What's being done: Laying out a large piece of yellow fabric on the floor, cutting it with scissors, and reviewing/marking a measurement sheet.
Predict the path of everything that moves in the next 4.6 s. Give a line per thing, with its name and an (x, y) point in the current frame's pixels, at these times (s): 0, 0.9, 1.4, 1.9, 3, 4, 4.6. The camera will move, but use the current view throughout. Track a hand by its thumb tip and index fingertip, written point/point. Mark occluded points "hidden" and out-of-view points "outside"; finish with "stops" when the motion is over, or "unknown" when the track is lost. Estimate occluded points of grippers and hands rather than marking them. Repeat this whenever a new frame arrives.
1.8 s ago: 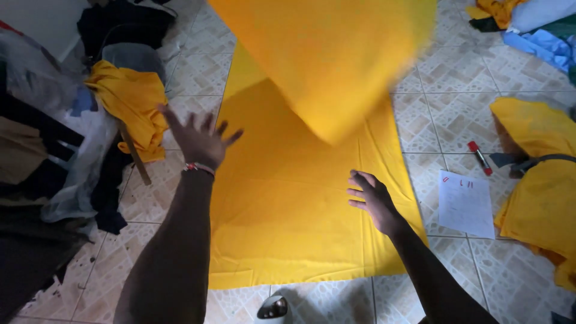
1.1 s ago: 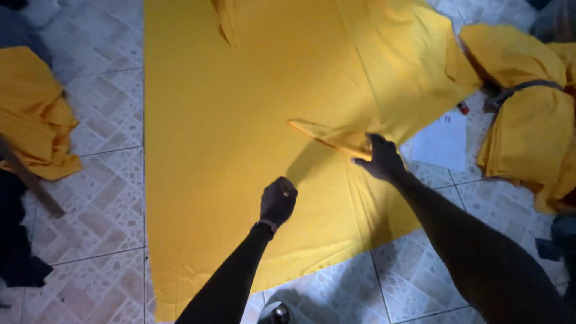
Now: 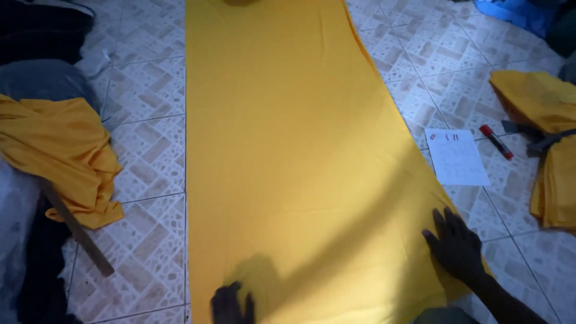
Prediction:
large yellow fabric sheet: (293, 4) (293, 4) (293, 4) (309, 118) (286, 166) (285, 180) (278, 192)
left hand: (256, 292)/(242, 280) (258, 242)/(261, 242) (239, 224)/(251, 221) (270, 225)/(252, 216) (290, 276)/(282, 270) (256, 271)/(253, 284) (256, 274)/(251, 274)
right hand: (423, 237)/(433, 211) (369, 209)/(366, 193) (382, 180)/(370, 173) (299, 207)/(307, 195) (268, 249)/(279, 238) (270, 228)/(282, 210) (252, 271)/(244, 268)

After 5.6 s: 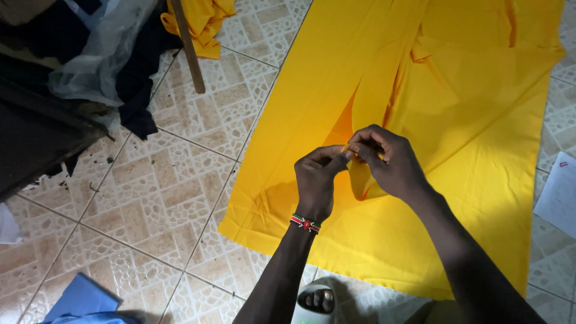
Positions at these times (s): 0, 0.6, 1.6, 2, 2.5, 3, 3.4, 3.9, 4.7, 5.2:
large yellow fabric sheet: (450, 76) (446, 77) (448, 69) (451, 65) (452, 68) (451, 69) (460, 57) (443, 60) (383, 69) (384, 74)
left hand: (350, 155)/(346, 153) (346, 153)/(347, 153) (350, 134)/(354, 136) (351, 132)/(358, 136) (360, 131)/(362, 131) (365, 134)/(362, 131) (364, 128)/(357, 127) (305, 144)/(298, 121) (214, 148)/(210, 139) (191, 164)/(195, 159)
right hand: (355, 148)/(352, 144) (354, 147)/(350, 143) (374, 129)/(374, 128) (368, 136)/(368, 131) (374, 129)/(368, 123) (375, 129)/(368, 124) (369, 135)/(395, 126) (430, 144)/(420, 155) (406, 133)/(416, 112) (476, 162)/(481, 166)

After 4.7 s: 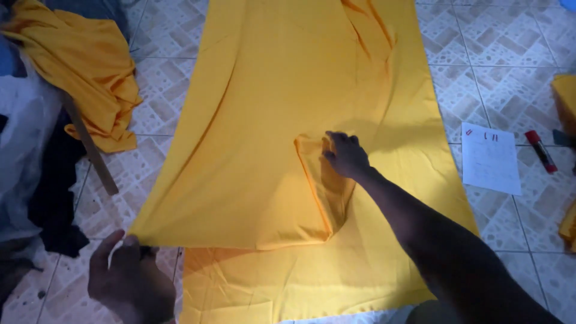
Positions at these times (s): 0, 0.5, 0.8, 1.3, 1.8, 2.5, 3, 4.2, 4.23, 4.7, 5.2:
large yellow fabric sheet: (279, 112) (285, 114) (308, 117) (314, 149) (322, 142) (330, 136) (328, 145) (317, 129) (317, 127) (323, 117) (322, 116)
left hand: (125, 249)/(121, 239) (124, 261)/(128, 253) (136, 246)/(134, 237) (159, 246)/(146, 254) (156, 240)/(156, 237) (168, 233)/(167, 227) (193, 214)/(178, 199) (183, 215)/(186, 211) (184, 216)/(187, 212) (187, 222)/(189, 218) (191, 223)/(191, 218)
right hand: (329, 155)/(330, 134) (391, 164)/(397, 166) (482, 212)/(479, 215) (443, 236)/(448, 232) (459, 246)/(453, 246) (452, 245)/(449, 246) (442, 244)/(444, 251) (452, 253)/(452, 260) (454, 252)/(454, 260) (458, 251)/(458, 257) (454, 249)/(452, 255)

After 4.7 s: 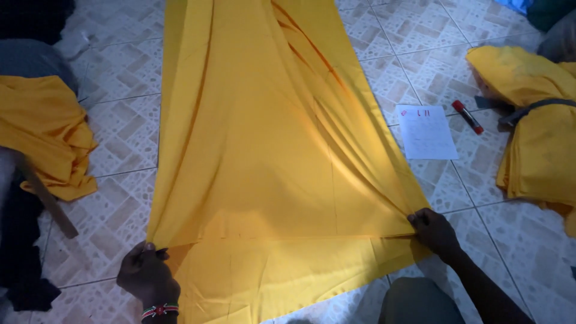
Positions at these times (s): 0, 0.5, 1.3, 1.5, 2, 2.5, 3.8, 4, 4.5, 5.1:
large yellow fabric sheet: (261, 121) (259, 121) (262, 126) (256, 126) (259, 117) (252, 98) (276, 129) (276, 136) (279, 146) (281, 152)
left hand: (147, 249)/(149, 245) (151, 249)/(150, 244) (157, 248)/(156, 244) (157, 250)/(158, 246) (155, 256)/(154, 252) (124, 233)/(120, 230) (138, 259)/(138, 254) (142, 257)/(146, 252) (144, 252)/(147, 249) (148, 259)/(150, 259)
right hand: (412, 219)/(414, 225) (408, 218)/(409, 224) (407, 217)/(410, 225) (410, 219)/(412, 224) (410, 217)/(412, 223) (413, 212)/(412, 218) (430, 174)/(428, 177) (431, 175)/(431, 177) (428, 189)/(433, 192) (430, 196)/(436, 199)

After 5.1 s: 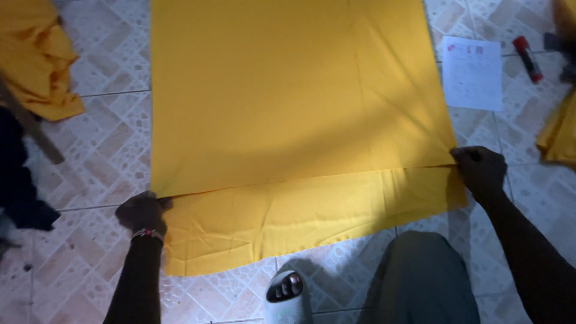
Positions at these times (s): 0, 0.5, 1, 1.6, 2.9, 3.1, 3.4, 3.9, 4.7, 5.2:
large yellow fabric sheet: (292, 90) (289, 101) (295, 98) (301, 103) (307, 101) (320, 100) (305, 109) (305, 111) (307, 115) (312, 118)
left hand: (149, 196)/(151, 196) (148, 205)/(152, 204) (152, 209)/(157, 206) (144, 208)/(148, 207) (151, 201)/(155, 199) (163, 197)/(165, 202) (160, 200)/(159, 214) (158, 204)/(162, 218) (164, 204)/(164, 217) (169, 203)/(165, 216)
right hand: (456, 153)/(462, 156) (454, 164)/(459, 166) (457, 169)/(462, 172) (449, 167)/(453, 169) unknown

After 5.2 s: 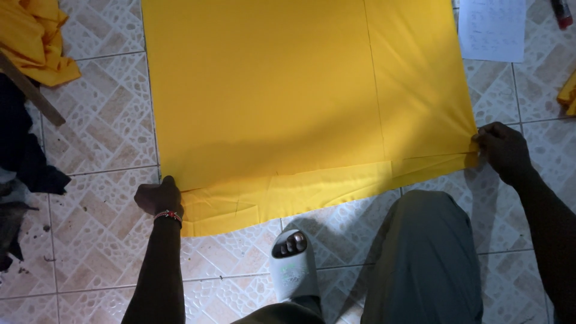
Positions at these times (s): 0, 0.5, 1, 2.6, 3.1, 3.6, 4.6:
large yellow fabric sheet: (311, 86) (311, 87) (300, 87) (323, 45) stops

